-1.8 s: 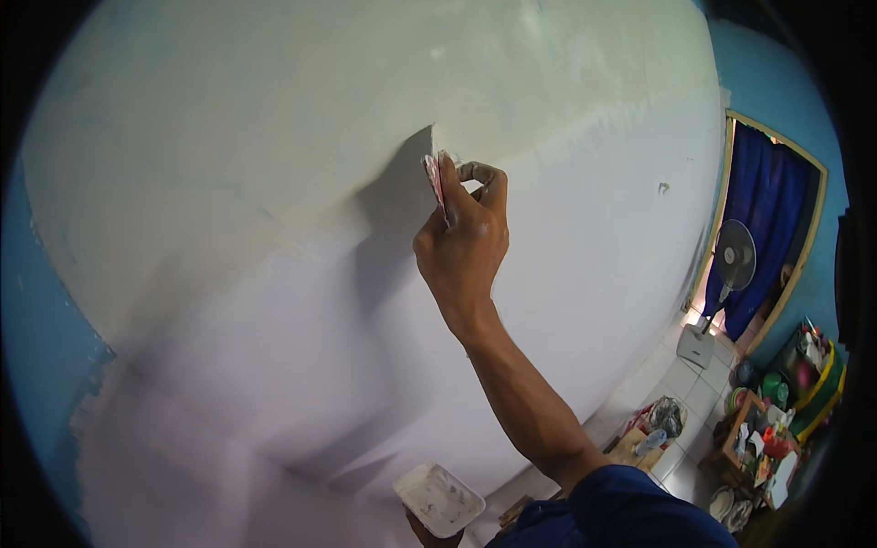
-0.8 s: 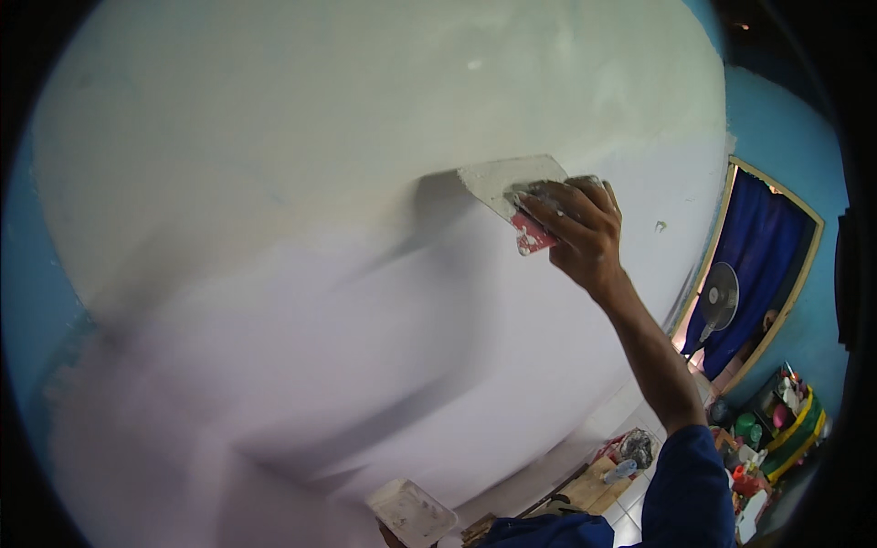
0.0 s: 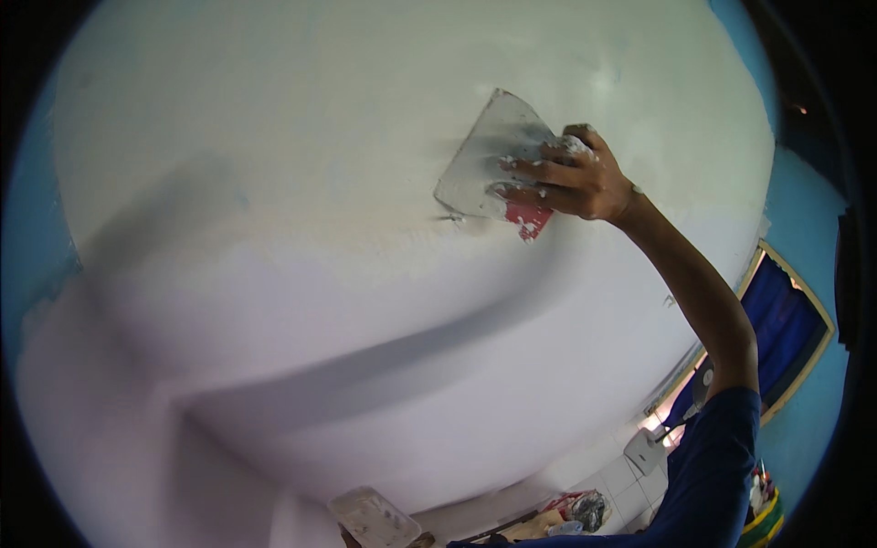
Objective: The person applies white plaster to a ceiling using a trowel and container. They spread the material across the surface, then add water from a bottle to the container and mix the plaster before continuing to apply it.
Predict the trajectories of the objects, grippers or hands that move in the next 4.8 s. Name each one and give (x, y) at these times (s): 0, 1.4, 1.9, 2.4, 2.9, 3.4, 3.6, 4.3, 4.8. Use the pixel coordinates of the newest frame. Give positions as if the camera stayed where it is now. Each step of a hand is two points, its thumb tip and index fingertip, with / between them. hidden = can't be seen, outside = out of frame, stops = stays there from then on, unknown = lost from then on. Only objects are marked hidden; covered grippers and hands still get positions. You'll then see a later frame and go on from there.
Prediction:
wide plaster trowel with red grip: (502, 162) (509, 193) (505, 198) (513, 244) (520, 270) (542, 263) (593, 183) (590, 171) (544, 203)
white rectangular plaster container: (374, 519) hidden hidden (375, 527) (371, 529) (371, 525) (381, 513) (395, 505) (387, 502)
right hand: (526, 194)/(507, 197) (533, 219)/(515, 221) (525, 214)/(508, 225) (528, 273)/(515, 266) (537, 295)/(517, 279) (561, 286)/(542, 267) (604, 220)/(591, 185) (602, 205)/(589, 175) (557, 241)/(549, 206)

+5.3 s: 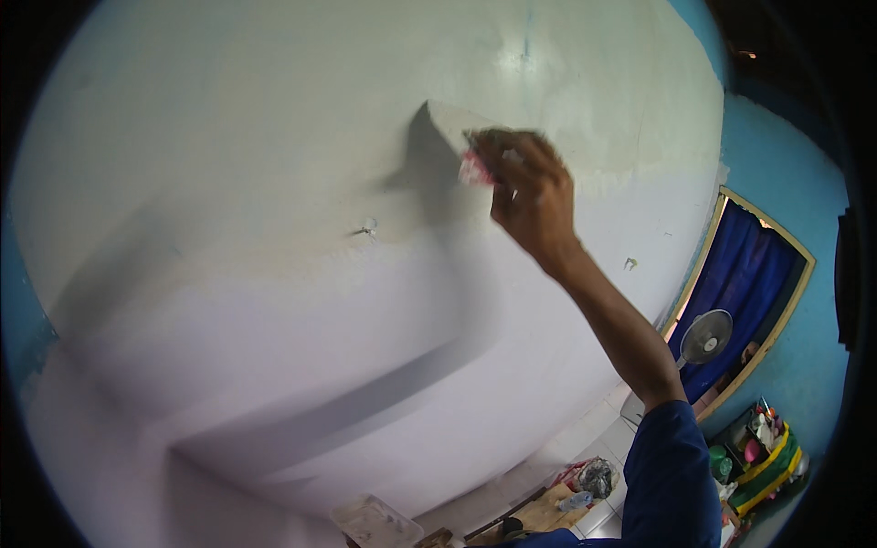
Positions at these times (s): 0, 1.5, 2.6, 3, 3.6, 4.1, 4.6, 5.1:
wide plaster trowel with red grip: (469, 142) (467, 266) (474, 271) (507, 173) (517, 223) (504, 422) (476, 467) (424, 491)
white rectangular plaster container: (375, 525) (372, 528) (384, 517) (382, 522) (410, 506) (435, 481) (418, 485) (387, 487)
left hand: (343, 530)/(365, 510) (336, 530)/(360, 512) (347, 519)/(370, 501) (349, 520)/(370, 502) (374, 509)/(396, 490) (397, 489)/(420, 471) (386, 481)/(410, 460) (337, 487)/(363, 461)
right hand: (503, 186)/(470, 152) (495, 286)/(467, 262) (499, 285)/(470, 268) (533, 193)/(515, 168) (542, 241)/(525, 218) (511, 422)/(506, 424) (483, 465)/(476, 468) (424, 482)/(431, 488)

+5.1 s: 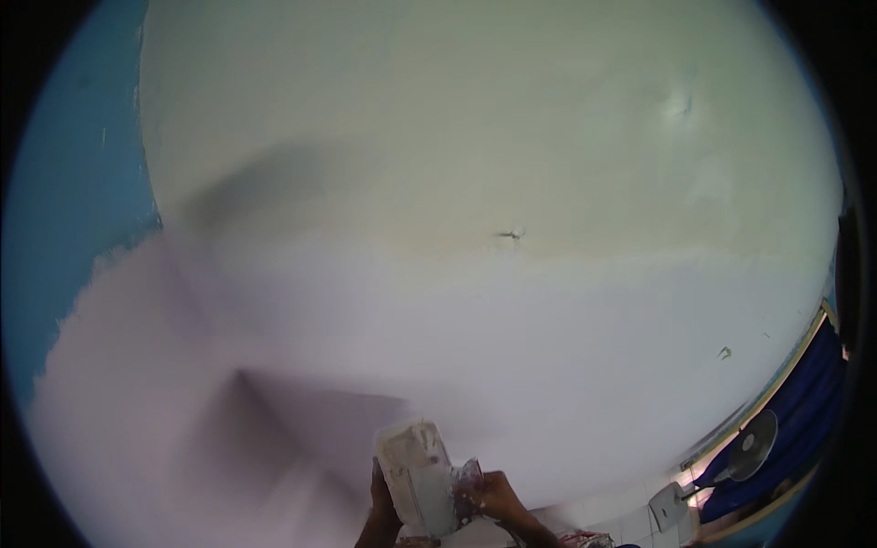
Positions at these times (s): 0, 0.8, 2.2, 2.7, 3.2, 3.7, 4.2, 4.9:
wide plaster trowel with red grip: (447, 495) (439, 490) (568, 514) (585, 517) (529, 528) (510, 535) (531, 532) (555, 530)
white rectangular plaster container: (415, 477) (393, 466) (536, 517) (549, 520) (522, 516) (506, 522) (527, 522) (549, 520)
clear plastic water bottle: outside outside outside outside outside outside outside (558, 542)
left hand: (371, 457)/(407, 444) (349, 445)/(387, 437) (525, 493)/(542, 501) (541, 497)/(553, 505) (518, 501)/(525, 507) (507, 508)/(511, 514) (529, 507)/(534, 515) (551, 499)/(554, 510)
right hand: (452, 487)/(455, 495) (442, 479)/(444, 485) (571, 515)/(569, 521) (585, 517)/(608, 511) outside outside outside outside

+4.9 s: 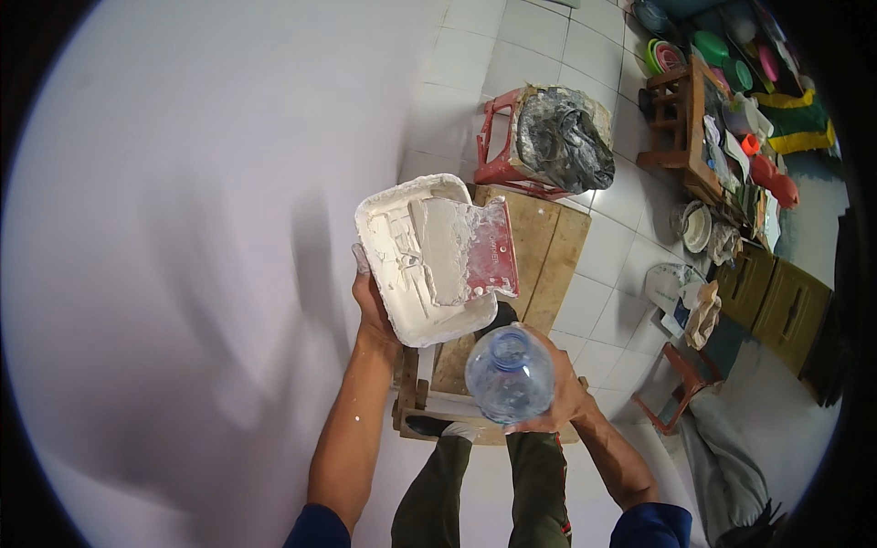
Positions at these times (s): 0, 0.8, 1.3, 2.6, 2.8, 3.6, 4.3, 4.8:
wide plaster trowel with red grip: (466, 251) (465, 260) (462, 266) (470, 271) (472, 270) (477, 268) (476, 266) (436, 316)
white rectangular plaster container: (425, 260) (420, 272) (419, 278) (428, 282) (429, 282) (434, 279) (434, 275) (396, 327)
clear plastic water bottle: (510, 375) (488, 402) (486, 412) (492, 417) (493, 415) (498, 410) (503, 395) (564, 293)
left hand: (354, 247)/(402, 224) (345, 271)/(397, 242) (350, 276)/(399, 246) (357, 278)/(411, 246) (358, 279)/(411, 247) (365, 274)/(415, 244) (361, 272)/(413, 242) (327, 338)/(358, 296)
right hand: (512, 429)/(514, 325) (504, 442)/(505, 339) (499, 451)/(499, 354) (502, 453)/(502, 360) (501, 453)/(503, 360) (503, 450)/(506, 359) (508, 440)/(519, 348) (536, 304)/(573, 277)

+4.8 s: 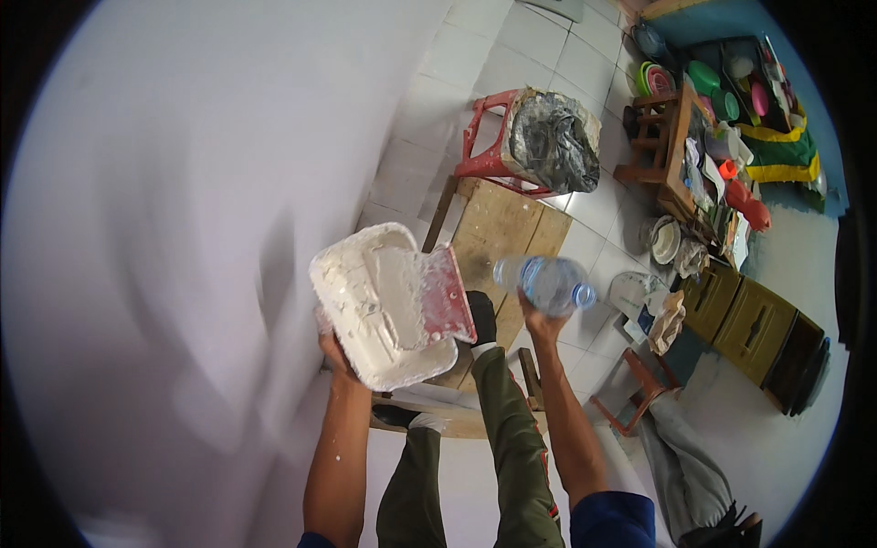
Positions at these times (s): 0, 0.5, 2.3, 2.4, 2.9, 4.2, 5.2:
wide plaster trowel with red grip: (425, 296) (403, 371) hidden hidden hidden hidden hidden
white rectangular plaster container: (382, 306) (364, 377) hidden hidden hidden hidden hidden
clear plastic water bottle: (547, 282) (545, 255) hidden hidden hidden hidden hidden
left hand: (308, 313)/(342, 271) (296, 384)/(322, 342) unknown
right hand: (517, 292)/(555, 268) (522, 257)/(557, 249) unknown

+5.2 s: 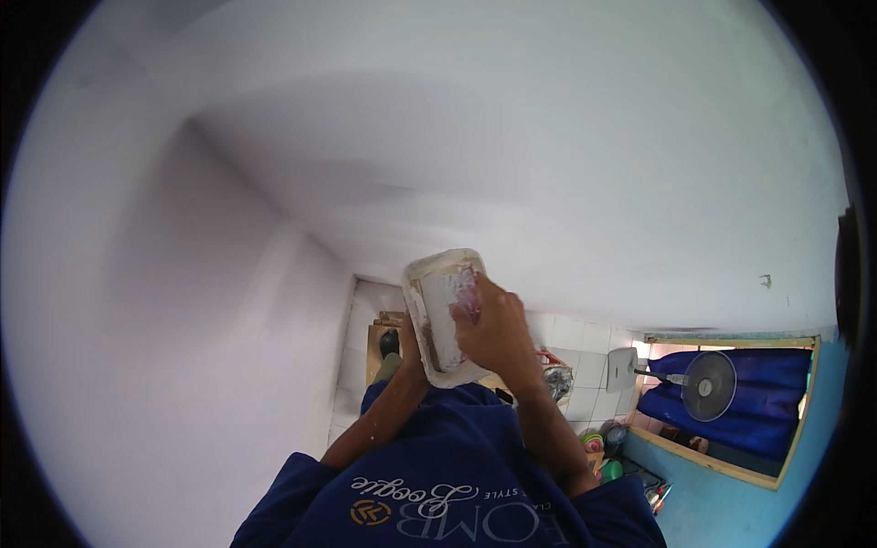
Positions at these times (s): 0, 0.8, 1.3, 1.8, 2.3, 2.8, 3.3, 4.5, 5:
wide plaster trowel with red grip: (451, 306) (470, 306) (463, 309) (439, 302) (432, 315) (455, 309) (439, 312) (464, 299) (447, 308)
white rectangular plaster container: (449, 316) (440, 315) stops
left hand: (408, 300)/(438, 287) (394, 299)/(430, 282) (389, 305)/(421, 286) (393, 302)/(429, 284) (399, 301)/(429, 286) (388, 300)/(427, 283) stops
right hand: (457, 305)/(465, 281) (475, 311)/(484, 297) (464, 312)/(473, 290) (444, 311)/(456, 281) (438, 322)/(448, 290) (459, 316)/(469, 295) (446, 322)/(456, 294) (472, 301)/(480, 280) (456, 315)/(463, 293)

